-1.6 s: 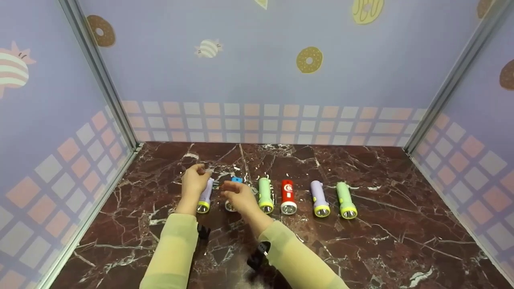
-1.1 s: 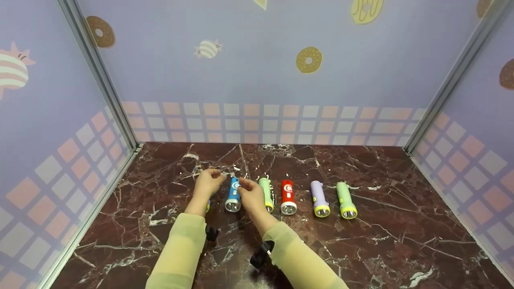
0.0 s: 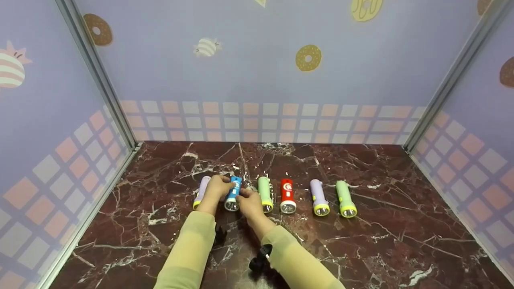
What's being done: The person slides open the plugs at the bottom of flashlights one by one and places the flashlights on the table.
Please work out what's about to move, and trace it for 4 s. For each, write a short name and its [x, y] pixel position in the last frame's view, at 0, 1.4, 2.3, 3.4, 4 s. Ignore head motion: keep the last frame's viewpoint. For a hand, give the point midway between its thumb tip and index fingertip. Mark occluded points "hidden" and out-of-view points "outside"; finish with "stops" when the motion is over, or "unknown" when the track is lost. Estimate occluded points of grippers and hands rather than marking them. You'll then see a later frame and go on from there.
blue flashlight: [233, 193] [235, 186] [245, 181] [269, 184] [274, 186]
left hand: [229, 179] [230, 171] [240, 166] [264, 168] [269, 171]
right hand: [236, 189] [237, 183] [248, 180] [271, 184] [275, 185]

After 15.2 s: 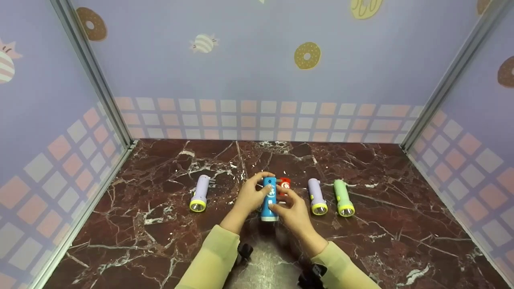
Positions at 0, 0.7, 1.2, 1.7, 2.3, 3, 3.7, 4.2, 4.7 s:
blue flashlight: [269, 199] [272, 196] [274, 194] [274, 193] [271, 191] [267, 188] [266, 189] [264, 188] [253, 185]
left hand: [270, 178] [269, 173] [271, 175] [271, 176] [268, 174] [262, 171] [262, 172] [259, 170] [249, 168]
right hand: [270, 192] [273, 190] [275, 188] [275, 188] [274, 187] [270, 189] [270, 190] [267, 189] [257, 185]

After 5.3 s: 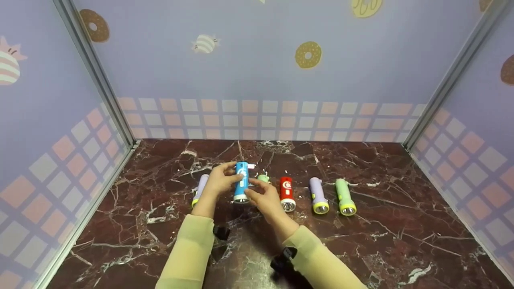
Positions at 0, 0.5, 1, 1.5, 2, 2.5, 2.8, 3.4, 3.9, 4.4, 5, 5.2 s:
blue flashlight: [241, 182] [234, 184] [231, 188] [229, 191] stops
left hand: [237, 166] [229, 168] [226, 172] [225, 175] [224, 179] [222, 181] [223, 182] [221, 181] [220, 180] [221, 178] [228, 165] [234, 165]
right hand: [244, 182] [236, 183] [233, 187] [231, 191] [230, 190] [228, 190] [228, 190] [229, 190] [229, 189] [232, 185] [247, 175] [254, 173]

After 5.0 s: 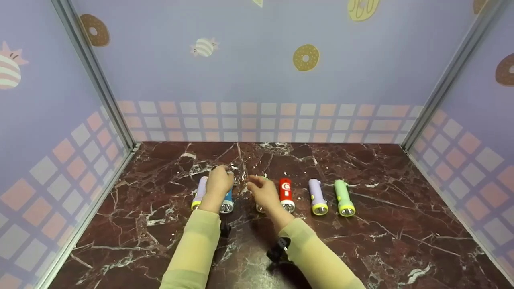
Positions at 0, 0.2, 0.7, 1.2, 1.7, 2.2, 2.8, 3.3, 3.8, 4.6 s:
green flashlight with yellow rim: [262, 195] [262, 195] [262, 195] [262, 194] [261, 194] [259, 191] [261, 186] [266, 184] [270, 188] [275, 187]
left hand: [228, 167] [233, 167] [249, 173] [254, 180] [256, 183] [254, 179] [256, 172] [260, 171] [266, 175] [270, 174]
right hand: [246, 177] [253, 174] [263, 177] [263, 180] [263, 183] [261, 181] [265, 177] [267, 178] [271, 181] [274, 183]

